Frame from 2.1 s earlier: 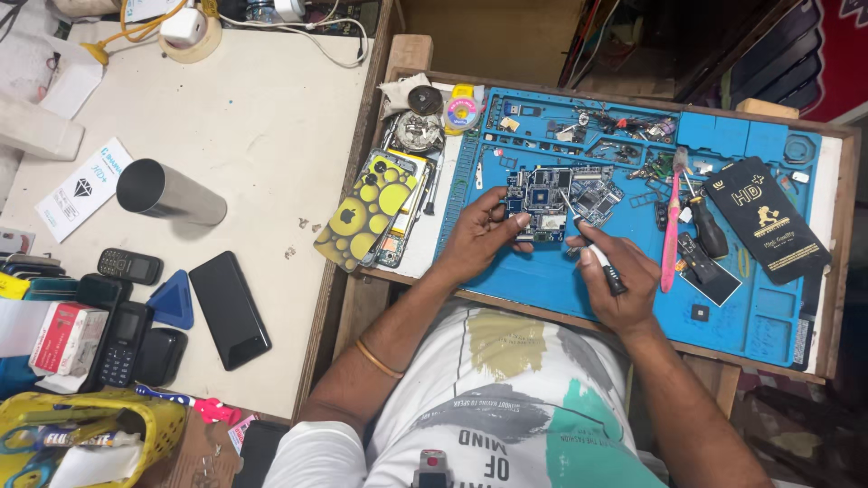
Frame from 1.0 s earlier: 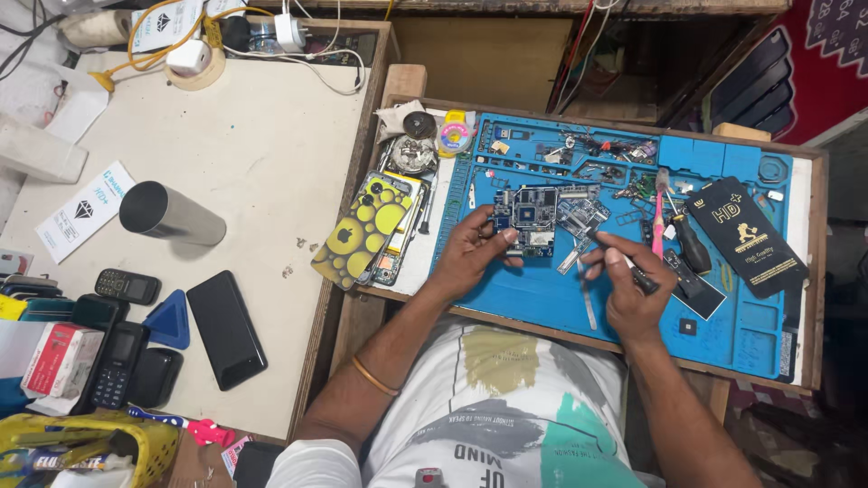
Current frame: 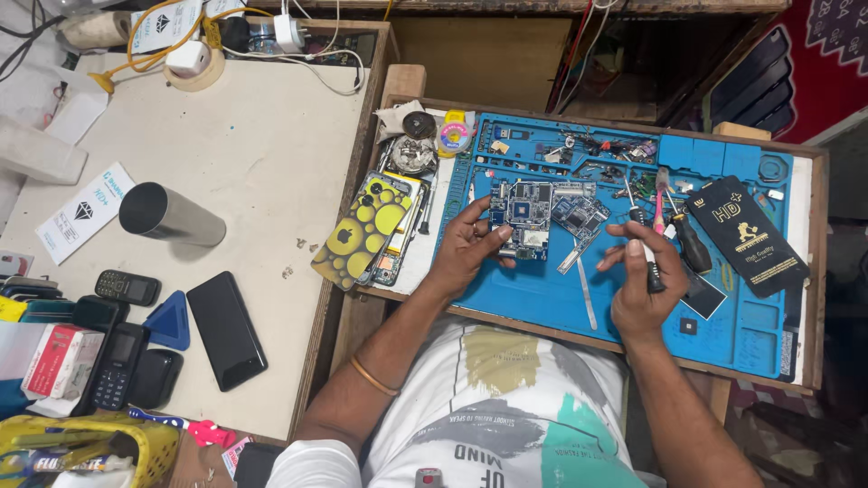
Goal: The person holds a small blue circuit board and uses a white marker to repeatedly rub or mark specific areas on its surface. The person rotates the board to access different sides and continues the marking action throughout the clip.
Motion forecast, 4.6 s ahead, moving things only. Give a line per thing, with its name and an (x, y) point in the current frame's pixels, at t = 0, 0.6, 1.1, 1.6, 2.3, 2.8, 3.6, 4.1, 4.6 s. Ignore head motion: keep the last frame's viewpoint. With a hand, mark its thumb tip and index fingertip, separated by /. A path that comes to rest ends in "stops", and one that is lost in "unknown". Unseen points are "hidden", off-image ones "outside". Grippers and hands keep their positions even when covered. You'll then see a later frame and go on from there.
blue L-shaped circuit board: (522, 213) (529, 243) (522, 236) (543, 213) (533, 208) (536, 206) (535, 214) (536, 215) (538, 220)
white and black marker-like screwdriver: (644, 247) (622, 251) (600, 259) (621, 255) (601, 259) (599, 262) (600, 268) (597, 272) (589, 272)
left hand: (505, 230)/(506, 198) (515, 246)/(523, 220) (499, 225)/(511, 214) (511, 235)/(518, 217) (505, 228)/(506, 219) (503, 227)/(507, 216) (504, 228)/(508, 210) (504, 231)/(504, 192) (508, 234)/(504, 189)
right hand: (635, 245)/(631, 225) (597, 250)/(604, 232) (573, 260)/(573, 249) (591, 244)/(589, 246) (571, 252)/(590, 240) (570, 259)/(578, 249) (576, 264)/(569, 261) (575, 270)/(566, 264) (594, 272)/(564, 276)

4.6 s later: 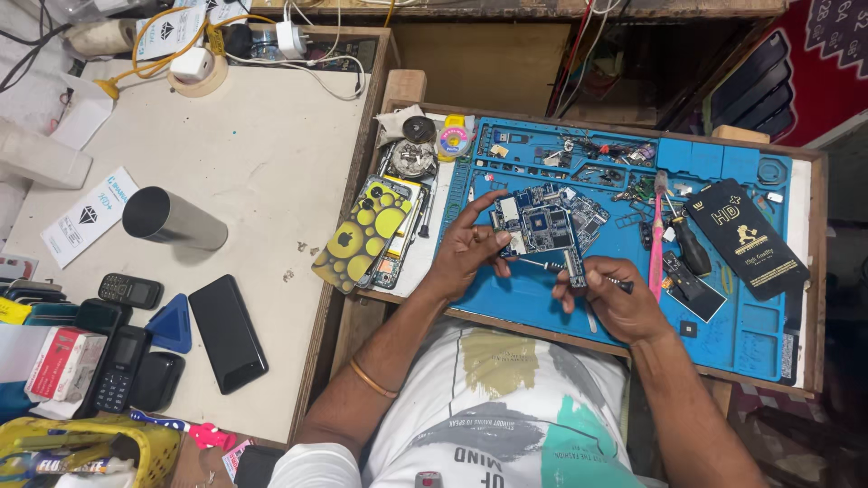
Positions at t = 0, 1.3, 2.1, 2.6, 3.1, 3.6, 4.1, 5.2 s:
blue L-shaped circuit board: (537, 224) (526, 230) (524, 245) (522, 238) (530, 231) (539, 223) (540, 241) (536, 214)
white and black marker-like screwdriver: (589, 275) (586, 272) (611, 257) (606, 262) (608, 261) (588, 274) (590, 290) (624, 260)
left hand: (507, 238)/(503, 192) (501, 239)/(491, 205) (503, 246)/(489, 233) (503, 244)/(488, 232) (507, 244)/(493, 228) (507, 239)/(502, 196) (513, 249)/(509, 204) (513, 245)/(495, 207)
right hand: (594, 276)/(563, 279) (585, 269)/(559, 272) (610, 250)/(590, 245) (608, 253)/(581, 251) (615, 252)/(593, 257) (601, 269)/(574, 279) (584, 307)/(572, 303) (606, 243)/(588, 251)

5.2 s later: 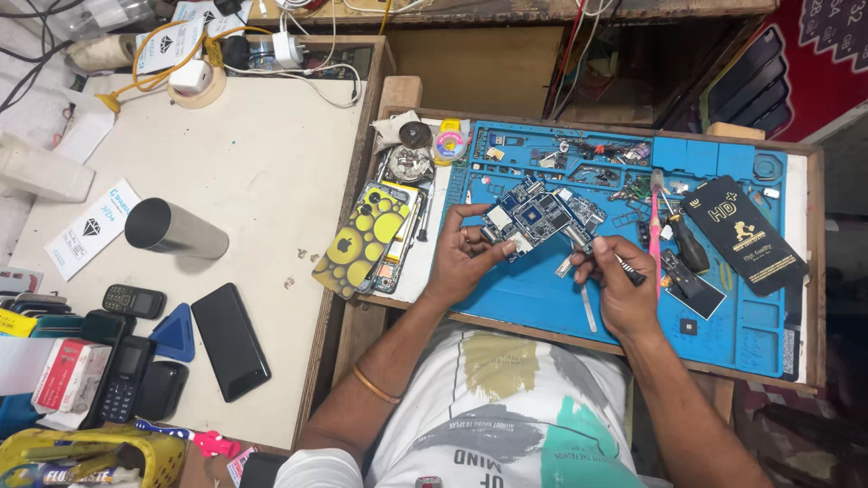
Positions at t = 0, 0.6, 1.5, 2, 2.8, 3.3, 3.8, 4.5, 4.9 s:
blue L-shaped circuit board: (530, 217) (528, 220) (521, 223) (519, 221) (525, 224) (512, 248) (513, 241) (536, 238) (543, 233)
white and black marker-like screwdriver: (618, 260) (615, 259) (604, 260) (594, 268) (608, 263) (600, 262) (580, 272) (593, 265) (600, 262)
left hand: (508, 247)/(490, 210) (511, 251)/(496, 209) (508, 244)/(496, 208) (503, 236)/(498, 202) (507, 256)/(497, 207) (503, 310)/(511, 203) (523, 302)/(499, 199) (533, 297)/(509, 199) (532, 295)/(510, 202)
right hand: (601, 243)/(583, 252) (595, 246)/(583, 248) (573, 257)/(582, 239) (564, 261)/(578, 237) (578, 254)/(588, 233) (573, 262)/(573, 241) (559, 274)/(549, 261) (571, 261)/(564, 262) (576, 257)/(567, 255)

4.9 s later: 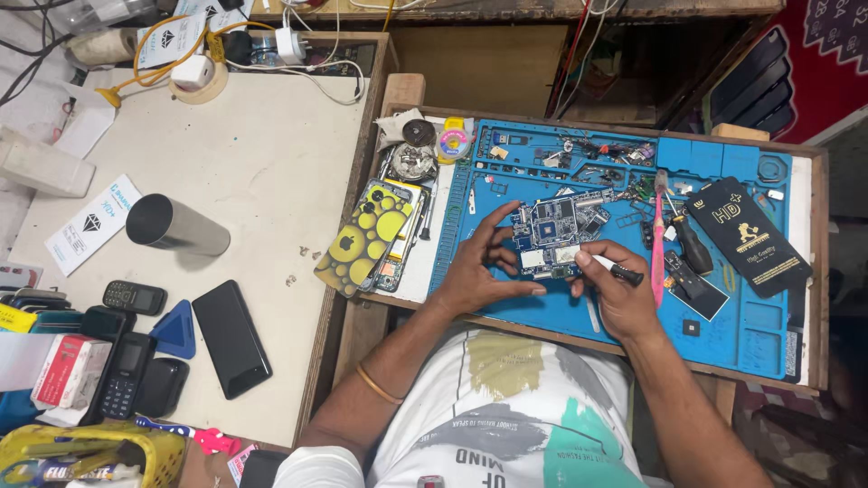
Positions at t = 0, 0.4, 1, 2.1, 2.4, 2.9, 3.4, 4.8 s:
blue L-shaped circuit board: (548, 233) (547, 237) (555, 237) (565, 231) (566, 230) (559, 237) (554, 240) (552, 242)
right hand: (581, 258)/(571, 256) (581, 258)/(571, 260) (588, 253)/(579, 257) (596, 250)/(587, 253) (596, 249)/(587, 252) (589, 252)/(581, 256) (585, 254)/(578, 256) (582, 260)/(579, 253)

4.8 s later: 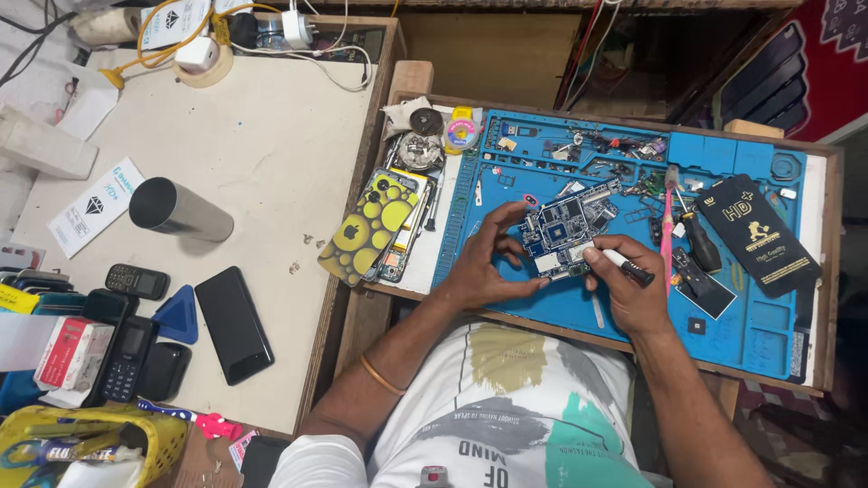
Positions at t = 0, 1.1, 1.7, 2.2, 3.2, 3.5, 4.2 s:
left hand: (540, 289)/(520, 204) (544, 294)/(527, 199) (545, 292)/(528, 210) (550, 296)/(519, 223) (551, 294)/(520, 214) (553, 298)/(524, 215) (552, 298)/(528, 218)

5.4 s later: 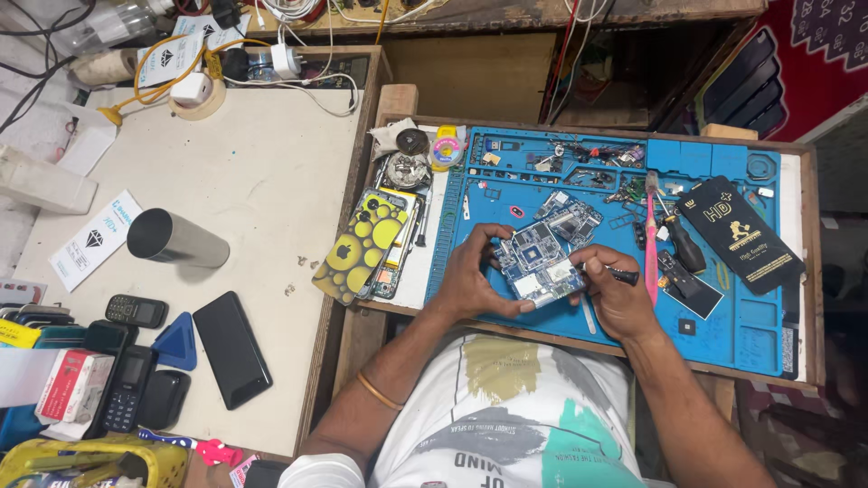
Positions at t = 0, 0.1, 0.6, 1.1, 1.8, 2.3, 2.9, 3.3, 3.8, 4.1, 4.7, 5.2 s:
blue L-shaped circuit board: (534, 259) (534, 259) (542, 256) (540, 254) (547, 249) (543, 253) (547, 269) (558, 254) (525, 237) (530, 239) (526, 241) (521, 234)
white and black marker-like screwdriver: (604, 271) (604, 271) (599, 270) (597, 269) (601, 267) (598, 268) (596, 272) (607, 265) (604, 276) (572, 283) (569, 288) (560, 301)
left hand: (528, 305)/(507, 237) (531, 308)/(505, 236) (538, 309)/(515, 230) (535, 309)/(515, 231) (536, 305)/(512, 215) (536, 306)/(512, 226) (532, 320)/(519, 235) (532, 304)/(517, 214) (505, 250)/(498, 211) (509, 253)/(505, 221) (509, 251)/(503, 220) (503, 245)/(497, 219)
right hand: (593, 261)/(571, 265) (592, 262)/(570, 266) (576, 264)/(568, 270) (573, 266)/(567, 270) (576, 262)/(569, 266) (573, 263)/(568, 265) (572, 267)/(564, 273) (584, 258)/(577, 262) (588, 262)/(580, 242) (558, 279)/(562, 250) (554, 279)/(552, 258) (546, 293)/(536, 271)

